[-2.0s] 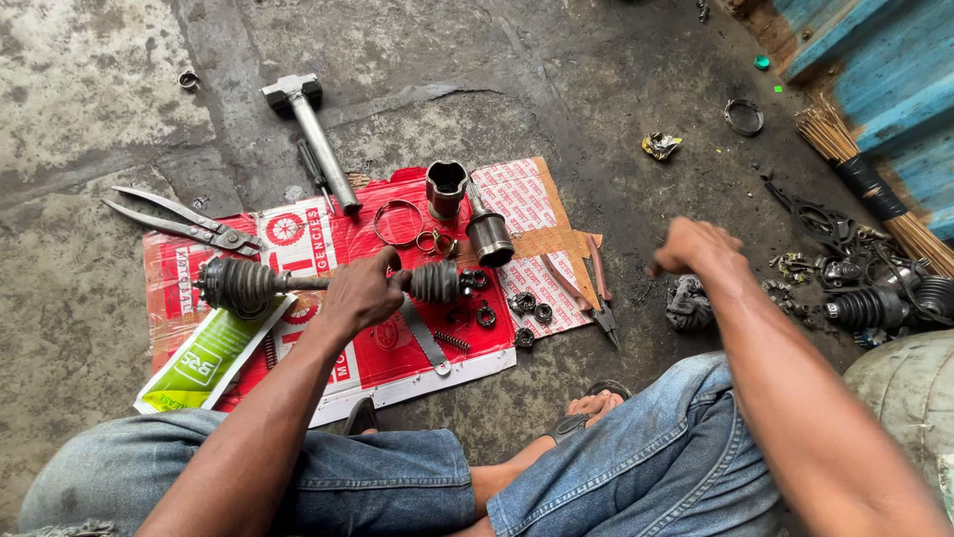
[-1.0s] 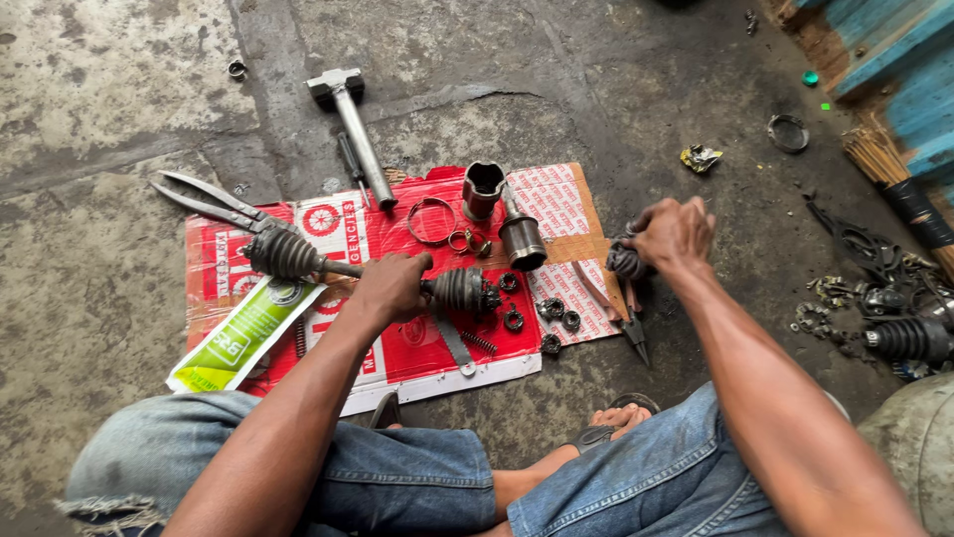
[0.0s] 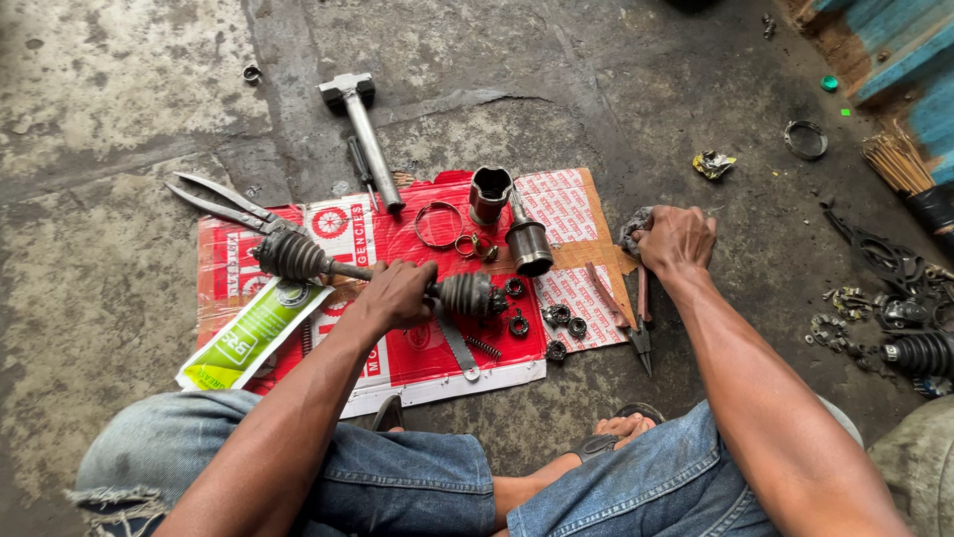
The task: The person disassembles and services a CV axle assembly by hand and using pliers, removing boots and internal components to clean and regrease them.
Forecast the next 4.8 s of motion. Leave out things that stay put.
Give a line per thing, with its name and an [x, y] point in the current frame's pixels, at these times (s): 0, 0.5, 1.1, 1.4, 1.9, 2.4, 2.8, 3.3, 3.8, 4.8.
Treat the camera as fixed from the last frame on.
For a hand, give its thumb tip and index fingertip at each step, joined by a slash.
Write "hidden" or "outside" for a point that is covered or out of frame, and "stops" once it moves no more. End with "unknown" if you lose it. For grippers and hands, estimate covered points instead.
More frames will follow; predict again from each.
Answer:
CV axle shaft with black rubber boots: [382, 277] [392, 254] [385, 255] [386, 262] [385, 263] [379, 260] [376, 263] [374, 259] [387, 261] [393, 266]
dirty grey rag: [638, 233] [537, 238] [525, 273] [509, 263] [518, 282] [525, 283] [533, 248] [609, 208] [521, 257] [533, 268]
left hand: [424, 307]/[425, 283] [430, 265]/[426, 259] [437, 243]/[420, 261] [432, 249]/[421, 264] [442, 245]/[424, 272] [443, 253]/[429, 273] [420, 254]/[421, 273] [423, 246]/[420, 268] [429, 260]/[424, 273] [425, 271]/[420, 274]
right hand: [634, 235]/[651, 232] [570, 245]/[560, 236] [541, 239]/[532, 237] [523, 260]/[519, 224] [516, 244]/[519, 239] [528, 245]/[533, 239] [567, 221]/[554, 209] [662, 197]/[642, 178] [533, 269]/[527, 221] [546, 258]/[536, 225]

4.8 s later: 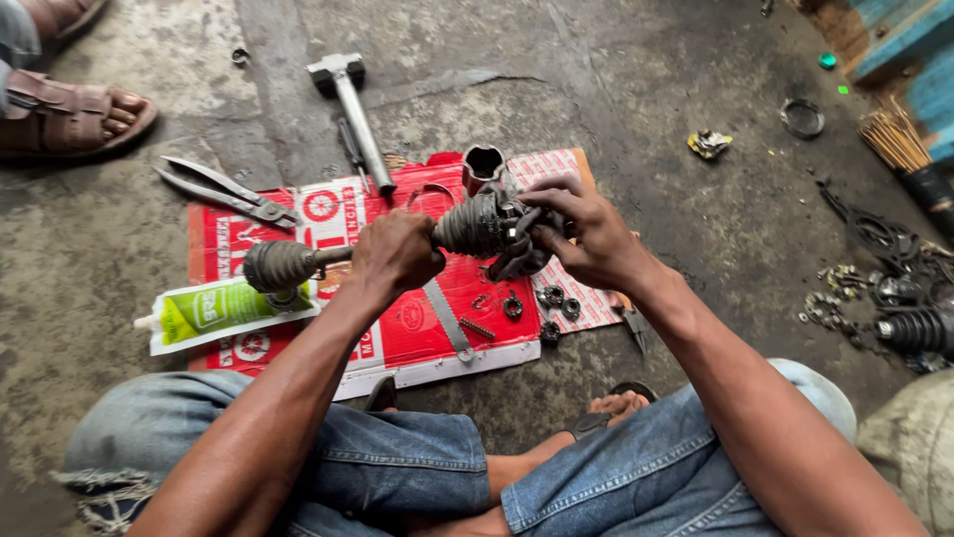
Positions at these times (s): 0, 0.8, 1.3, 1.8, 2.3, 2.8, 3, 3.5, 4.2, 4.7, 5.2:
CV axle shaft with black rubber boots: [385, 246] [375, 250] [380, 250] [377, 244] [389, 241] [389, 239] [405, 235] [319, 214] [355, 222] stops
dirty grey rag: [525, 243] [537, 251] [530, 230] [528, 254] [555, 218] [542, 220] [549, 209] [559, 231] [515, 233] [513, 256] [533, 221]
left hand: [418, 251]/[413, 255] [412, 251]/[410, 259] [415, 250]/[411, 257] [431, 239]/[427, 251] [423, 246]/[419, 256] [431, 239]/[426, 247] [446, 231]/[437, 233] [275, 166]/[266, 187] [308, 186]/[311, 191] [316, 180]/[308, 207] [294, 168]/[293, 204]
right hand: [539, 234]/[527, 200] [514, 231]/[506, 230] [536, 229]/[520, 205] [528, 196]/[524, 210] [570, 227]/[561, 202] [538, 193]/[538, 194] [551, 169]/[555, 176] [554, 239]/[557, 204] [521, 253]/[506, 221] [517, 230]/[512, 233] [545, 205]/[544, 189]

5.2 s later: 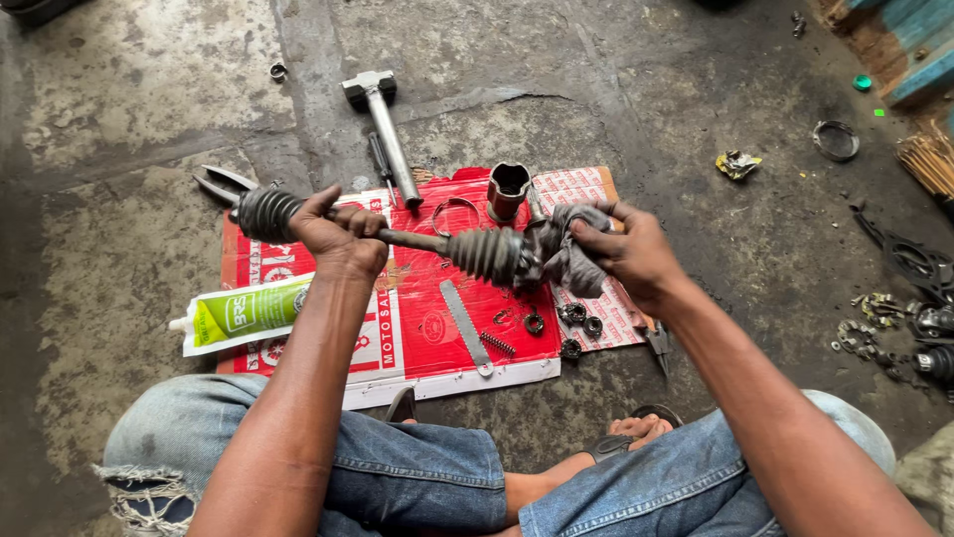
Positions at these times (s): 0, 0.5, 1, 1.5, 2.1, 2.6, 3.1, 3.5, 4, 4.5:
CV axle shaft with black rubber boots: [382, 236] [381, 242] [388, 236] [390, 245] [400, 245] [424, 251] [417, 244] [411, 255] [400, 254] [400, 255]
dirty grey rag: [574, 249] [556, 246] [550, 249] [558, 263] [583, 249] [712, 245] [785, 241] stops
red-handled circlip pliers: [650, 328] [650, 328] [650, 328] [650, 328] [650, 328] [650, 328] [709, 342] [710, 246] [913, 186] [846, 182]
left hand: [330, 185]/[327, 219] [339, 205]/[342, 218] [357, 191]/[342, 217] [356, 208]/[356, 214] [362, 203]/[352, 223] [369, 211]/[375, 226] [383, 218]/[389, 218] [385, 213]/[383, 226] [386, 217]/[383, 221] [385, 224]/[383, 227]
right hand: [575, 229]/[574, 212] [562, 252]/[537, 221] [549, 247]/[541, 240] [544, 286]/[548, 251] [568, 245]/[570, 233] [744, 225]/[728, 211] [618, 302]/[655, 275] [643, 236]/[665, 222] [747, 238]/[744, 166] [696, 221]/[701, 164]

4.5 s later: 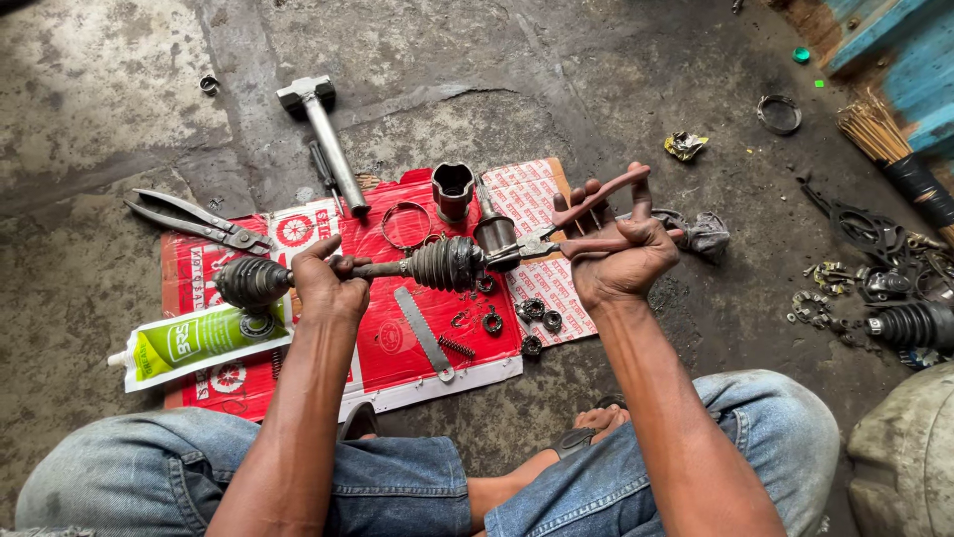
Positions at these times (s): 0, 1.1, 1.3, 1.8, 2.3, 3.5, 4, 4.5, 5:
red-handled circlip pliers: [574, 231] [556, 238] [557, 238] [556, 240] [560, 241] [557, 234] [562, 235] stops
right hand: [630, 221]/[634, 162] [630, 223]/[628, 174] [629, 222]/[628, 176] [629, 222]/[627, 175] [633, 221]/[650, 167] [631, 215]/[645, 159] [627, 221]/[660, 168] [629, 213]/[660, 160] [633, 215]/[668, 164]

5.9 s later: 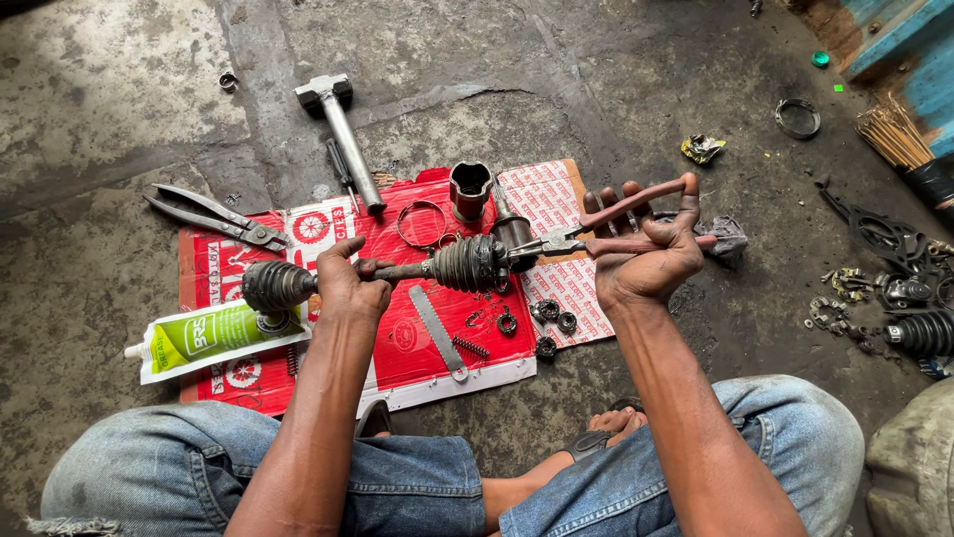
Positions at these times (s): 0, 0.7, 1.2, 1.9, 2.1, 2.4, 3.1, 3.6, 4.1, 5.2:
CV axle shaft with black rubber boots: [376, 274] [372, 271] [373, 271] [374, 269] [375, 270] [379, 272] [353, 261] [358, 261] [337, 249] [380, 281]
red-handled circlip pliers: [599, 233] [597, 230] [599, 229] [597, 224] [597, 224] [601, 228] [608, 233] [579, 241] [605, 238] [611, 234]
left hand: [360, 242]/[356, 247] [356, 240]/[354, 247] [353, 240]/[351, 245] [356, 237]/[353, 240] [358, 238]/[355, 241] [366, 238]/[361, 245] [351, 225]/[343, 231] [376, 225]/[368, 233] [362, 213]/[345, 225] [404, 298]/[382, 297]
right hand: [654, 222]/[696, 173] [651, 225]/[699, 171] [650, 231]/[704, 178] [650, 218]/[694, 165] [650, 218]/[693, 165] [656, 219]/[695, 168] [625, 219]/[677, 173] [627, 196]/[604, 184] [653, 202]/[652, 176] [689, 187]/[660, 161]

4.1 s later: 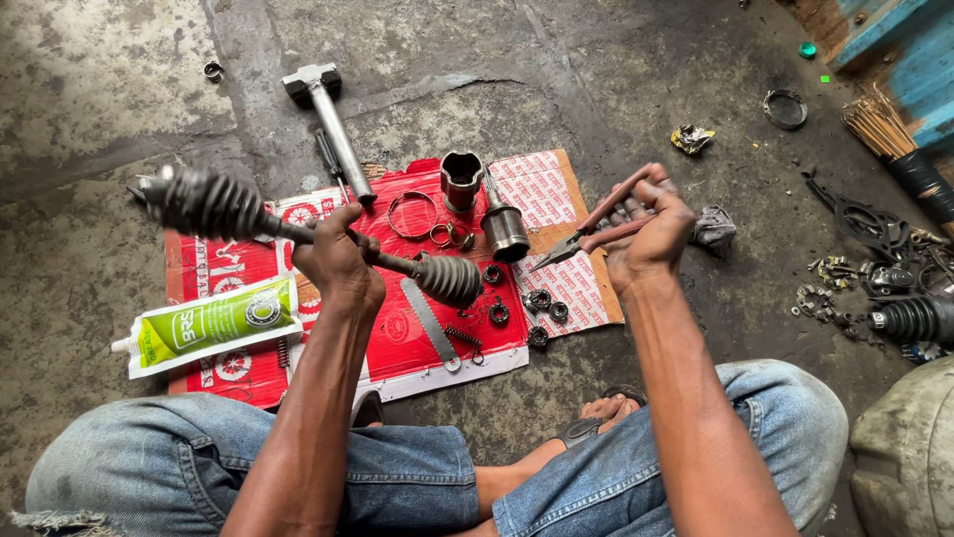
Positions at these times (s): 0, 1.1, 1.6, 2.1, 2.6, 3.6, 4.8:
CV axle shaft with black rubber boots: [328, 243] [373, 275] [375, 272] [374, 268] [374, 265] [377, 267] [379, 273]
red-handled circlip pliers: [598, 228] [604, 224] [612, 212] [613, 206] [606, 208] stops
left hand: [353, 207]/[335, 219] [397, 292]/[375, 292] [413, 279]/[411, 269] [404, 278]/[414, 265] [409, 274]/[418, 251] [413, 278]/[418, 262] [421, 280]/[423, 265]
right hand: [645, 191]/[644, 166] [680, 176]/[652, 151] [698, 170]/[666, 135] [702, 170]/[681, 124] [693, 174]/[675, 134] [690, 170]/[668, 139] [688, 166]/[676, 127]

